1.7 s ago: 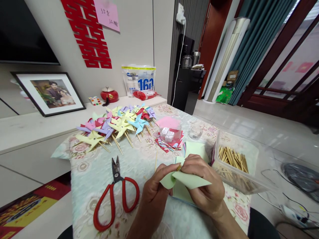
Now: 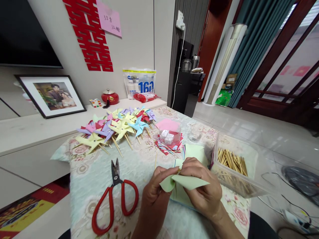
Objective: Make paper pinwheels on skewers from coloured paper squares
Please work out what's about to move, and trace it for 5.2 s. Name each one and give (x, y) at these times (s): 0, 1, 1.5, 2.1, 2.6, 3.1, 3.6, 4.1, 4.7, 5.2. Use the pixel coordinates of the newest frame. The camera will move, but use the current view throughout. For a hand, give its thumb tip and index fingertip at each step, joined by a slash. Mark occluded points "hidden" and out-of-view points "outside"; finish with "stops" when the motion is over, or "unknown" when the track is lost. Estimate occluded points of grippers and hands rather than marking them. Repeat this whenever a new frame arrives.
left hand: (175, 182)/(176, 169) (171, 178)/(173, 167) (173, 183)/(175, 170) (172, 183)/(174, 172) (173, 181)/(177, 170) (173, 182)/(177, 172) (172, 182)/(177, 170) (173, 182)/(176, 171) (172, 184)/(178, 173) (168, 186)/(178, 176)

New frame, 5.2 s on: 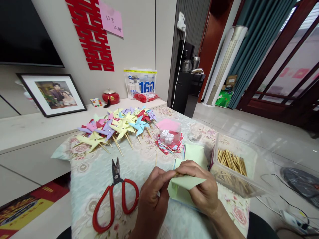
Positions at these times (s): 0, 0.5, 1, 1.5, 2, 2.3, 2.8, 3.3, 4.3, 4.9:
left hand: (168, 185)/(179, 175) (171, 178)/(176, 173) (173, 180)/(177, 173) (172, 180)/(176, 176) (172, 180)/(175, 175) (173, 182)/(175, 177) (172, 181)/(174, 177) (171, 181)/(174, 176) (166, 183)/(175, 177) (165, 186)/(172, 177)

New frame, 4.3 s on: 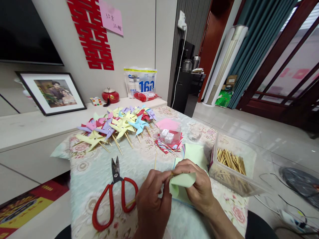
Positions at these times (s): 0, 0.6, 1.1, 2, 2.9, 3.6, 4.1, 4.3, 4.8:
light green paper pinwheel on a bamboo stick: (178, 182) (178, 183) (178, 183) (181, 184) (177, 179) (167, 171) (170, 173) stops
left hand: (165, 181)/(175, 176) (165, 184)/(172, 176) (163, 187)/(172, 178) (167, 189)/(175, 178) (180, 185)/(177, 190) (172, 171)/(168, 181) (175, 172)/(170, 191) (175, 171)/(169, 187) (174, 171)/(169, 185)
right hand: (183, 174)/(173, 174) (182, 175)/(173, 175) (182, 175)/(174, 175) (184, 174)/(177, 176) (181, 179)/(178, 169) (182, 169)/(175, 161) (184, 166)/(174, 162) (184, 167)/(174, 164) (181, 166)/(173, 163)

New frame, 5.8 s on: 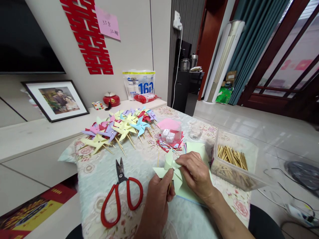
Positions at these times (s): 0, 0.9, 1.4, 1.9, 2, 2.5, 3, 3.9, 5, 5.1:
light green paper pinwheel on a bamboo stick: (171, 170) (167, 167) (151, 157) (158, 152) (157, 152) (154, 157) (154, 157) (153, 158) (168, 155) (172, 157)
left hand: (176, 168)/(172, 183) (172, 169)/(168, 182) (160, 164)/(156, 164) (159, 166)/(143, 156) (159, 166)/(146, 158) (155, 164)/(152, 163) (154, 165)/(152, 165) (156, 164)/(152, 166) (176, 172)/(175, 171) (181, 175)/(180, 174)
right hand: (183, 164)/(176, 164) (182, 164)/(177, 154) (165, 182)/(169, 189) (161, 190)/(169, 192) (160, 191)/(169, 193) (159, 198)/(168, 197) (159, 201)/(168, 198) (161, 200)/(168, 199) (183, 161)/(180, 155) (183, 161)/(180, 153)

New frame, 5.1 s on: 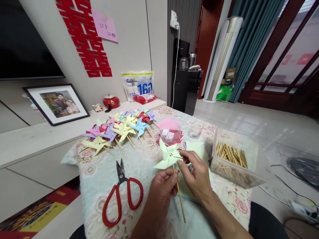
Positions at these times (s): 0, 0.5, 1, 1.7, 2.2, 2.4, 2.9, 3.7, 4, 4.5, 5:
light green paper pinwheel on a bamboo stick: (171, 156) (172, 156) (172, 156) (173, 156) (177, 156) (180, 158) (184, 158) (173, 159) (173, 159) (143, 151) (145, 140)
left hand: (179, 174)/(179, 174) (180, 173)/(179, 174) (179, 173)/(178, 176) (180, 174)/(177, 177) (182, 175)/(179, 178) (185, 177)/(179, 181) (187, 179)/(181, 184) (181, 176)/(179, 180) (182, 176)/(180, 180) (156, 163)/(154, 163) (155, 162)/(155, 158)
right hand: (182, 160)/(178, 153) (183, 160)/(180, 153) (181, 162)/(177, 161) (181, 162)/(176, 161) (184, 157)/(181, 153) (185, 157)/(183, 155) (183, 157)/(183, 155) (177, 164)/(175, 158) (177, 164)/(175, 157) (166, 179)/(165, 183) (161, 165)/(163, 172)

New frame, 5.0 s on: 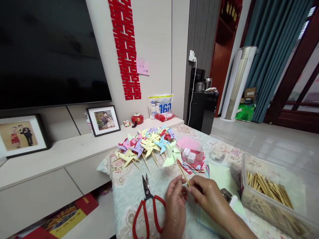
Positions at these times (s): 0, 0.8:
light green paper pinwheel on a bamboo stick: (173, 158) (169, 126)
left hand: (183, 180)/(181, 177) (189, 185)/(186, 181)
right hand: (188, 185)/(191, 193) (173, 142)/(175, 140)

